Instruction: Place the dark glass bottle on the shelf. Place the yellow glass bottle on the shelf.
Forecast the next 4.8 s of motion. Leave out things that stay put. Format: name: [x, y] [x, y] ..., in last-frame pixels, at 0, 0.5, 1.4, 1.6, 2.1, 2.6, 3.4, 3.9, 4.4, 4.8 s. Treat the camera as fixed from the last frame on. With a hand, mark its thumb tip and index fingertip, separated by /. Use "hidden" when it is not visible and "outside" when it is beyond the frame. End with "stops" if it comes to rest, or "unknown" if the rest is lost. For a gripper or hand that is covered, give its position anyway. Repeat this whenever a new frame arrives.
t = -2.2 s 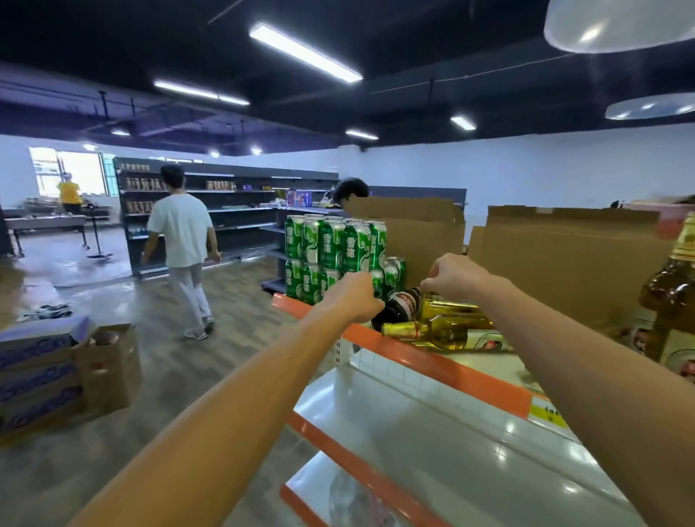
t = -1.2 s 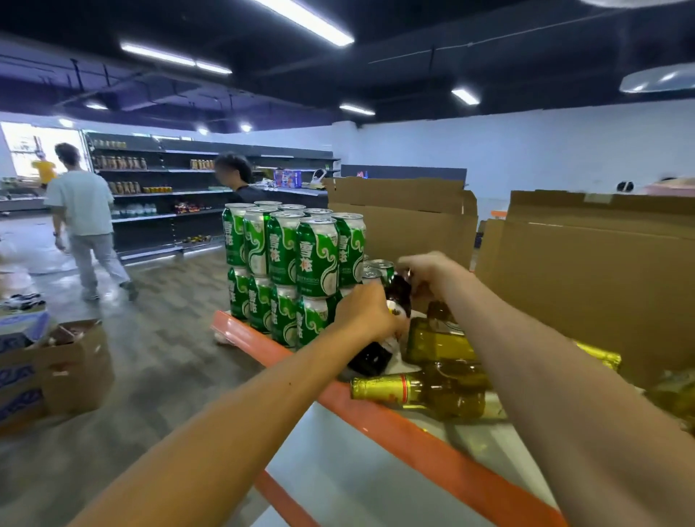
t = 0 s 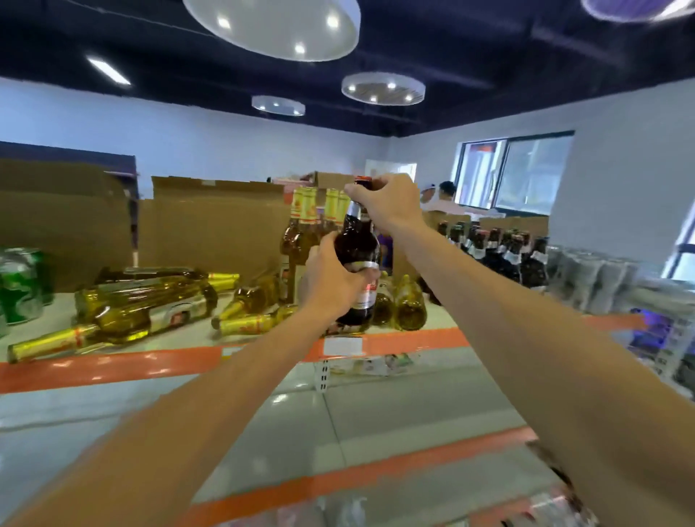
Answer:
dark glass beer bottle: [356, 261] [483, 273] [465, 283] [468, 282] [466, 289] stops
yellow glass beer bottle: [261, 322] [261, 322] [261, 322] [261, 322] [261, 322] [261, 322] [310, 294] [313, 272] stops
yellow glass beer bottle: [248, 299] [248, 299] [248, 299] [248, 299] [248, 299] [248, 299] [248, 299] [248, 299] [248, 299] [231, 296]
left hand: [382, 268]/[343, 231] [507, 281]/[469, 250] [487, 290]/[455, 267] [493, 288]/[458, 268] [436, 274]/[425, 269] [239, 332]/[232, 318] [266, 274]/[244, 273] [332, 293]/[305, 277] [257, 301]/[239, 277] [229, 312]/[220, 314]
right hand: [347, 183]/[360, 197] [486, 214]/[491, 224] [467, 242]/[468, 241] [470, 242]/[472, 240] [418, 214]/[414, 215] [260, 314]/[260, 301] [255, 260]/[268, 251] [308, 207]/[319, 203] [259, 207]/[253, 195] [240, 314]/[226, 300]

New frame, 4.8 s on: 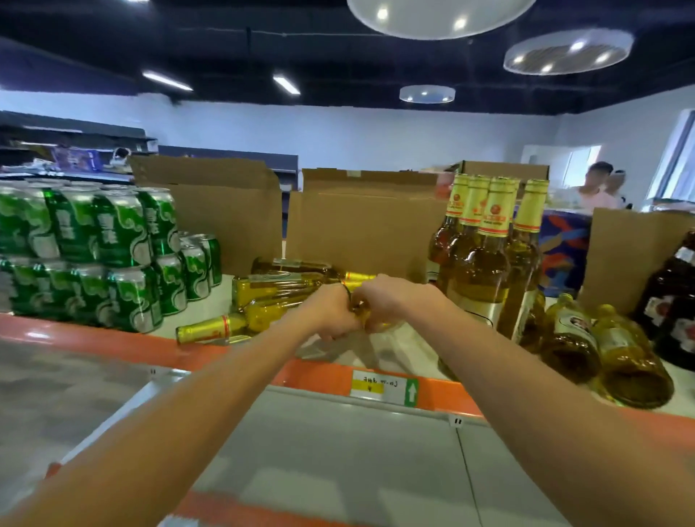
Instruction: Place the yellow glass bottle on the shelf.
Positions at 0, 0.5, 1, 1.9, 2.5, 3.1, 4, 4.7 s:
yellow glass beer bottle: [364, 308] [402, 246] [405, 255] [410, 247] stops
yellow glass beer bottle: [261, 316] [261, 316] [261, 316] [272, 321] [300, 265] [377, 255] [354, 249] [354, 249]
yellow glass beer bottle: [277, 289] [277, 289] [277, 289] [277, 289] [277, 289] [277, 289] [289, 290] [286, 260]
left hand: [359, 327]/[350, 329] [390, 201]/[389, 213] [380, 241]/[380, 230] [245, 287]/[259, 277] [273, 293]/[282, 274] [390, 294]/[381, 274] [268, 307]/[263, 271] [281, 288]/[268, 268]
right hand: [372, 331]/[358, 310] [386, 211]/[392, 196] [412, 199]/[421, 168] [247, 313]/[242, 299] [258, 234]/[265, 222] [379, 194]/[389, 166] [330, 282]/[335, 285] [310, 185]/[331, 181]

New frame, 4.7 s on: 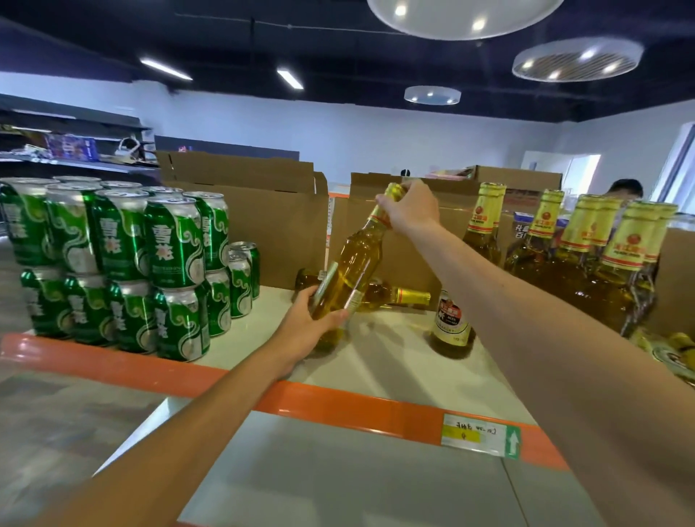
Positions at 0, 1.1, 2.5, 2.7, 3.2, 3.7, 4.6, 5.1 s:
yellow glass beer bottle: [350, 277] [466, 304] stops
yellow glass beer bottle: [364, 293] [351, 288] [406, 265] [406, 270] [425, 264] stops
left hand: [348, 311]/[325, 285] [397, 310]/[389, 274] [416, 289]/[395, 267] [429, 282]/[399, 267] [411, 343]/[397, 329] outside outside outside
right hand: [378, 193]/[398, 189] [418, 180]/[417, 179] [399, 221]/[428, 195] [397, 210]/[422, 169] [419, 280]/[423, 275] outside outside outside

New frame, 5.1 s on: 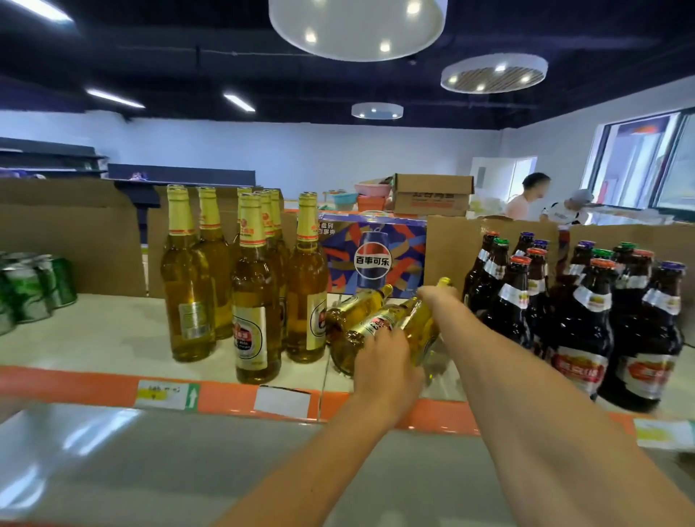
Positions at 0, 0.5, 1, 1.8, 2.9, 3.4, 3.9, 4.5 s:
yellow glass beer bottle: [416, 329] [379, 272] [124, 177] [129, 277] [142, 280] stops
yellow glass beer bottle: [369, 331] hidden hidden hidden [383, 334] [386, 333] [355, 261] [30, 234]
left hand: [423, 361]/[405, 337] [412, 312]/[378, 298] [148, 222]/[129, 211] [151, 305]/[134, 291] [391, 333]/[375, 326] [397, 334]/[376, 325] [372, 288]/[344, 254] [53, 278]/[23, 232]
right hand: [417, 295]/[434, 299] [346, 206]/[369, 210] [31, 60]/[93, 79] [65, 193]/[85, 156] [406, 299]/[415, 306] [401, 297]/[414, 306] [340, 149]/[356, 166] outside

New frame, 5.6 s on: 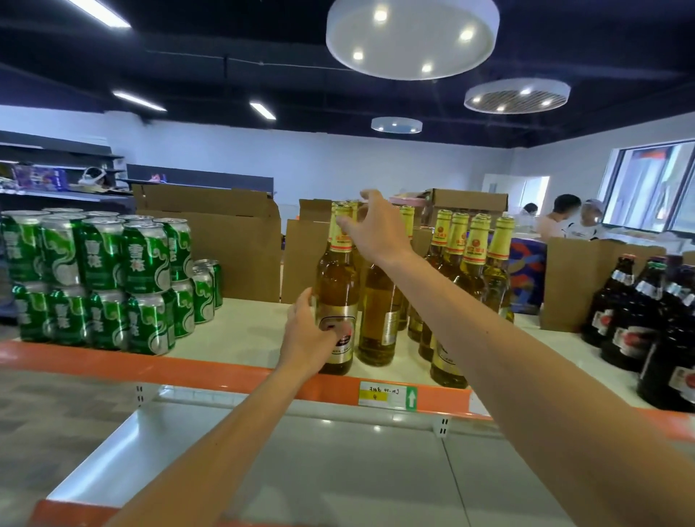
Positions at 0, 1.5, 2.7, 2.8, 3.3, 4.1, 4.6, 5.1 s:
yellow glass beer bottle: hidden [510, 328] [318, 222] [290, 239] [267, 283] [269, 288] [277, 293] [277, 293]
left hand: [348, 317]/[316, 285] [530, 332]/[514, 314] [363, 259]/[291, 210] [324, 271]/[261, 224] [290, 307]/[249, 272] [285, 333]/[265, 307] [281, 352]/[277, 318] [286, 352]/[274, 321]
right hand: [336, 213]/[358, 191] [516, 306]/[517, 307] [296, 110]/[327, 79] [262, 141]/[291, 108] [245, 222]/[263, 188] [261, 217]/[278, 193] [269, 224]/[284, 222] [266, 226]/[274, 229]

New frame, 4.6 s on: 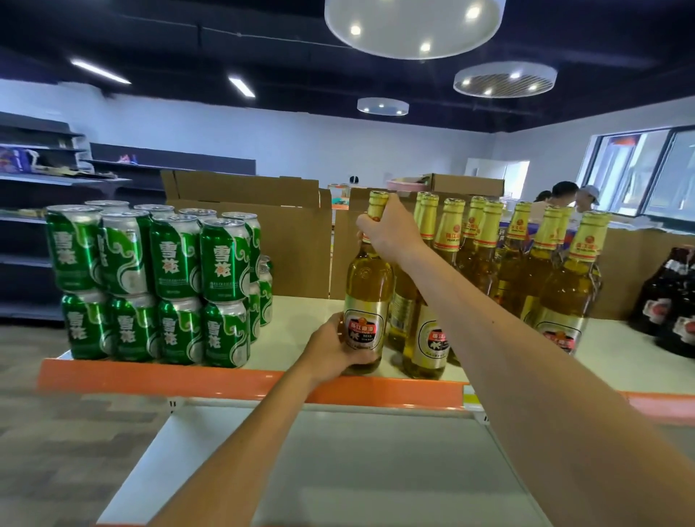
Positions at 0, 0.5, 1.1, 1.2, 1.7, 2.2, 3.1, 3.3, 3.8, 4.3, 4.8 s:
left hand: [378, 358]/[358, 319] [387, 359]/[357, 323] [387, 359]/[356, 325] [386, 359]/[355, 324] [380, 365]/[362, 330] [383, 371]/[364, 336] [383, 365]/[360, 330] [383, 365]/[360, 330] [390, 361]/[362, 318] [390, 345]/[349, 307] [510, 362]/[491, 326]
right hand: [358, 218]/[369, 215] [360, 221]/[364, 223] [401, 188]/[410, 177] [453, 170]/[458, 161] [430, 256]/[436, 242] [421, 256]/[428, 246] [415, 253]/[426, 247] [414, 256]/[424, 252] [502, 226]/[505, 228] [464, 249]/[487, 248] [477, 253]/[478, 246]

